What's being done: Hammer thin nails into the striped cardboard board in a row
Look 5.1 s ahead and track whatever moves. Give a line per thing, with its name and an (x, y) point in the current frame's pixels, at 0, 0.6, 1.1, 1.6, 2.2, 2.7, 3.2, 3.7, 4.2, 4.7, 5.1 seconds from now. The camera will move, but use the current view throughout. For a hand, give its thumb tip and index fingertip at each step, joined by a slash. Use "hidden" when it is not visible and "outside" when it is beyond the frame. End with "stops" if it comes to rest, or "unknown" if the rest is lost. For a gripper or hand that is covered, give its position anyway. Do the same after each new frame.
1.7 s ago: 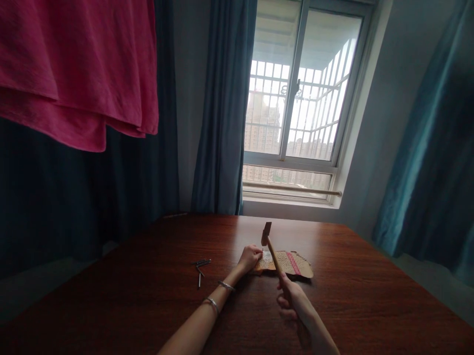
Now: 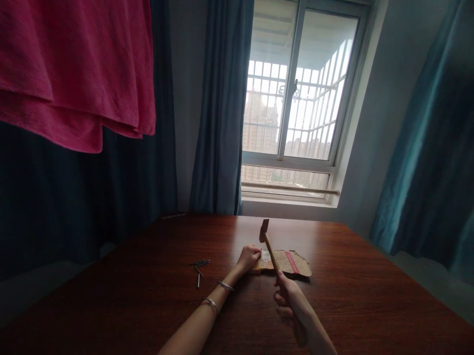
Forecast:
wooden-handled hammer: (276, 265) (274, 269) (275, 268) (274, 268) (275, 270) (290, 271) (343, 284) (338, 289) (335, 290) stops
left hand: (260, 253)/(261, 259) (260, 254)/(262, 257) (260, 254)/(262, 258) (260, 253)/(262, 257) (260, 254)/(262, 257) (260, 254)/(263, 256) (259, 254)/(263, 255) (259, 254)/(263, 253) (252, 247)/(256, 240) stops
right hand: (280, 269)/(276, 286) (278, 270)/(275, 287) (280, 272)/(276, 288) (279, 271)/(275, 288) (278, 271)/(276, 289) (289, 284)/(293, 291) (340, 300)/(341, 305) (340, 306)/(341, 311) (338, 307)/(341, 312) (340, 317)/(341, 322) (335, 306)/(344, 305)

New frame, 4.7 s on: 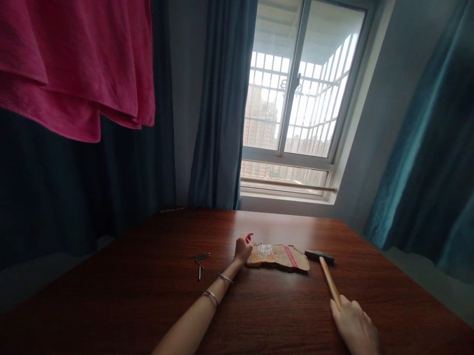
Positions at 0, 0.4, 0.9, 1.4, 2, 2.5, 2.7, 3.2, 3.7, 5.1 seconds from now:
thin metal nail: (199, 273) (199, 273) (199, 273) (199, 273) (199, 273) (199, 273) (205, 268) (218, 256) (231, 244) (270, 237)
left hand: (251, 240)/(254, 235) (251, 240)/(254, 235) (251, 241)/(254, 236) (252, 241)/(255, 236) (228, 238)/(232, 239) (194, 274)/(200, 273) (195, 272)/(199, 278) (197, 268)/(199, 274) (228, 250)/(230, 250) (273, 237)/(271, 239)
right hand: (337, 307)/(338, 312) (333, 297)/(341, 296) (281, 251)/(283, 241) (278, 253)/(278, 249) (278, 254)/(279, 249) (278, 255)/(278, 251) (279, 255)/(279, 249) (279, 255)/(279, 253) (278, 255)/(278, 252) (274, 238)/(271, 234)

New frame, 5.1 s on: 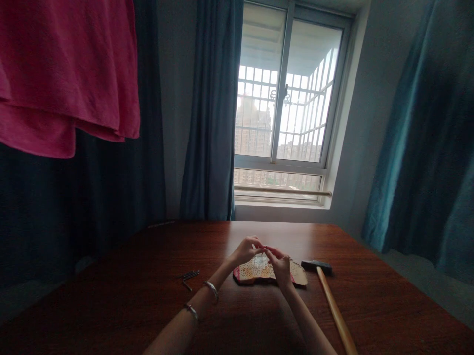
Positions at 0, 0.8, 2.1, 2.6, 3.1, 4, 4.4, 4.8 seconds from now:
wooden-handled hammer: (330, 297) (330, 297) (330, 297) (325, 290) (321, 283) (276, 267) (274, 271) (272, 272)
thin metal nail: (263, 248) (257, 255) (257, 257) stops
left hand: (266, 249)/(264, 251) (252, 258)/(257, 242) (256, 260)/(256, 248) (255, 261)/(256, 249) stops
right hand: (267, 250)/(264, 246) (258, 255)/(257, 253) (295, 264)/(294, 256) unknown

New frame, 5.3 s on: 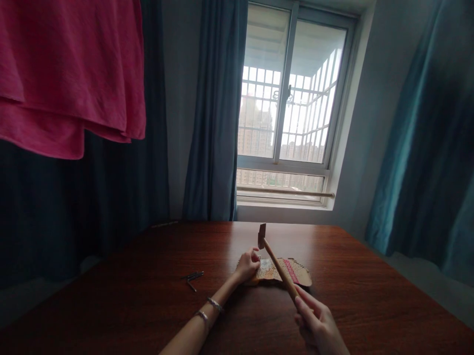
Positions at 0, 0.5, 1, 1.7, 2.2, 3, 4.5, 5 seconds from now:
left hand: (258, 264)/(259, 253) (256, 260)/(259, 252) (258, 263)/(258, 262) stops

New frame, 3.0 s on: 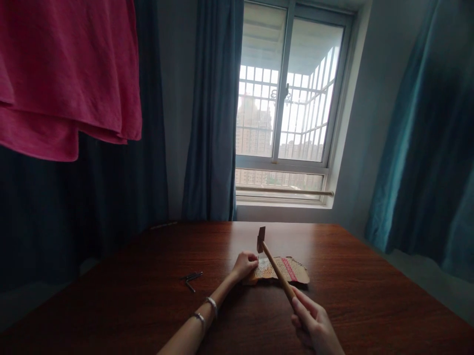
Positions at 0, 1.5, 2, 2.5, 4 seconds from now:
wooden-handled hammer: (278, 271) hidden hidden (336, 298) (340, 304)
left hand: (257, 263)/(259, 264) (259, 267)/(259, 263) (259, 267)/(258, 265) (260, 268)/(259, 262) (194, 286)/(186, 290)

